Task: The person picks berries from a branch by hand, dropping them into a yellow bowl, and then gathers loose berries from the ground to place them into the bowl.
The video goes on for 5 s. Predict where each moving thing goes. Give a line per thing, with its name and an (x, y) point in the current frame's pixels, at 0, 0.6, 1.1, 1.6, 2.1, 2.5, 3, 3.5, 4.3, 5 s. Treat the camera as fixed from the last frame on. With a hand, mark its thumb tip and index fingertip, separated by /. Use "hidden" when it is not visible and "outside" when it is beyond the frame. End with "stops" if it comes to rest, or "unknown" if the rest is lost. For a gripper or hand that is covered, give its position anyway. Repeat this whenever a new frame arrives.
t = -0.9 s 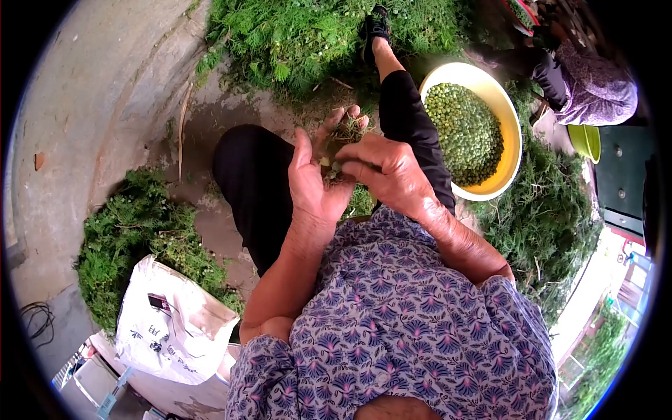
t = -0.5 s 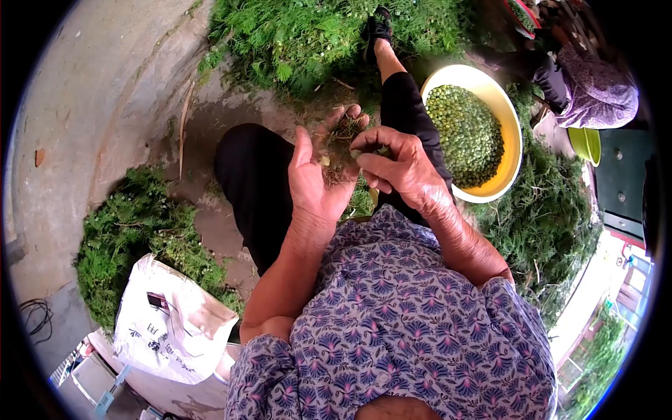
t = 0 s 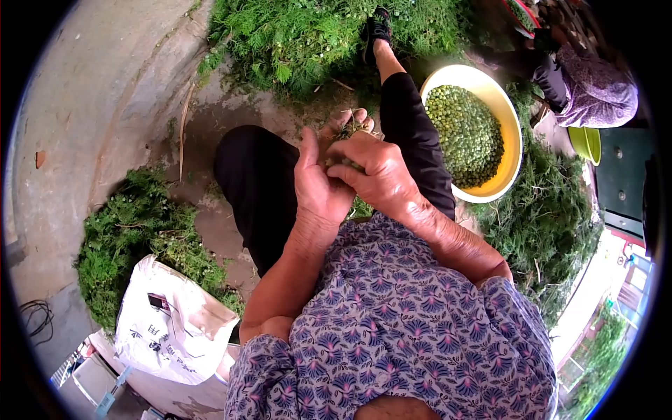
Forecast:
clump of small twigs and needles: (351, 128) (343, 128) (336, 143) hidden hidden hidden hidden hidden hidden hidden
handful of green berries: (344, 164) (383, 144) (413, 129) hidden hidden hidden hidden hidden hidden hidden
left hand: (304, 128)/(347, 112) (295, 128)/(337, 110) (298, 129)/(334, 115) (343, 165)/(351, 147) (334, 151)/(334, 135) (318, 93)/(321, 83) (281, 87)/(283, 70) (289, 112)/(290, 86) (337, 127)/(340, 108) (344, 128)/(347, 105)
right hand: (338, 166)/(335, 153) (343, 170)/(338, 154) (425, 120)/(413, 119) (500, 140)/(496, 139) (509, 149)/(508, 147) (426, 102)/(417, 91) (363, 159)/(357, 150) (356, 209)/(351, 194) (346, 119)/(348, 113) (338, 124)/(336, 120)

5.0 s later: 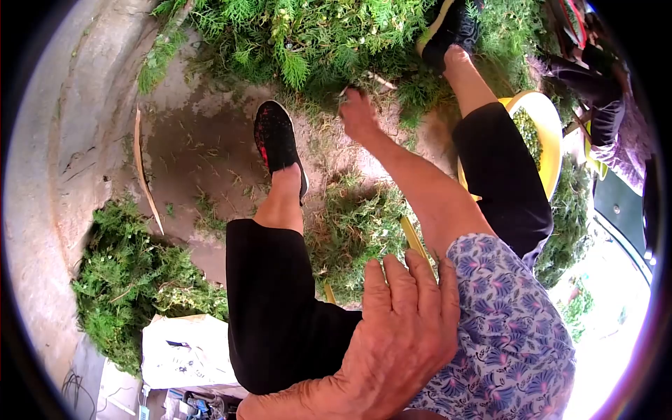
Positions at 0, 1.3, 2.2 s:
left hand: (432, 288)/(440, 250) (430, 294)/(437, 255) (429, 303)/(431, 263)
right hand: (348, 123)/(344, 116) (338, 124)/(344, 120) (356, 105)/(356, 94)

